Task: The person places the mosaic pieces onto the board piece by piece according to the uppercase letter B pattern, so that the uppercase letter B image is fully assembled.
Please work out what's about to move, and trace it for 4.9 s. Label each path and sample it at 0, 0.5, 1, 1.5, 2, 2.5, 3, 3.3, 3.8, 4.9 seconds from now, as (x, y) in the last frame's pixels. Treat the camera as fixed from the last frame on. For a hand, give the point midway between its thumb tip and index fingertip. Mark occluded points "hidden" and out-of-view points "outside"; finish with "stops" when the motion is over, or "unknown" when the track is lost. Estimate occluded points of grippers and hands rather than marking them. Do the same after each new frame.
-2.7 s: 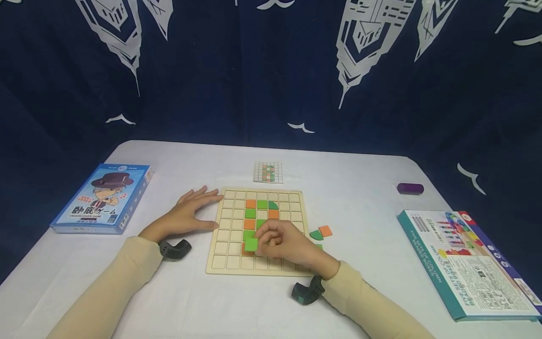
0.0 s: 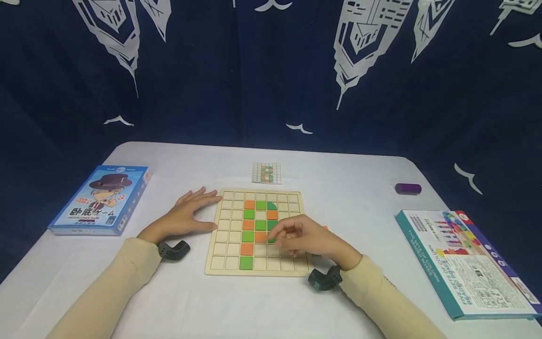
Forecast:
orange square tile: (326, 229) (326, 229) (326, 229) (326, 229) (326, 229) (324, 231) (323, 225) (321, 222) (311, 220) (272, 240)
right hand: (279, 243) (311, 227) (330, 220) (333, 221) (334, 228) (334, 233) (333, 228) (331, 226) (322, 223) (282, 243)

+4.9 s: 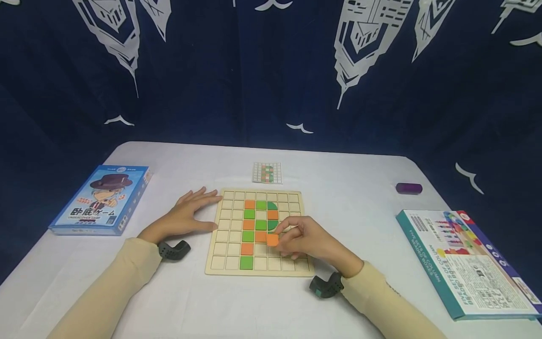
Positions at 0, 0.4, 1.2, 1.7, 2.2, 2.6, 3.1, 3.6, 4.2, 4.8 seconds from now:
orange square tile: (273, 240) (265, 245) (262, 261) stops
right hand: (282, 243) (277, 250) (272, 263) (271, 266) (273, 261) (288, 249) (313, 228) (324, 224) (323, 235) (323, 228)

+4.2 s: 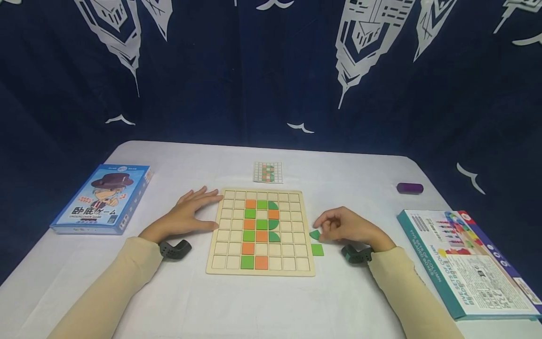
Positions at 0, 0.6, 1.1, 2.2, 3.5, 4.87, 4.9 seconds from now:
dark green quarter-circle tile: (316, 235) (315, 225) (315, 218) (284, 245) (274, 262) stops
right hand: (323, 235) (324, 228) (324, 217) (295, 243) (284, 261) (288, 260) (289, 259)

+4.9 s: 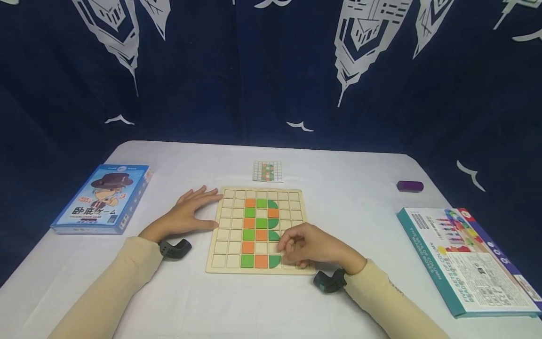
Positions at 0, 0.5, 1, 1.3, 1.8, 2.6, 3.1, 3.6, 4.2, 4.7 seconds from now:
light green square tile: (317, 249) (317, 249) (317, 249) (317, 249) (319, 244) (301, 236) (284, 239) (277, 246) stops
right hand: (289, 258) (313, 242) (326, 245) (328, 249) (329, 247) (312, 239) (292, 241) (286, 249) stops

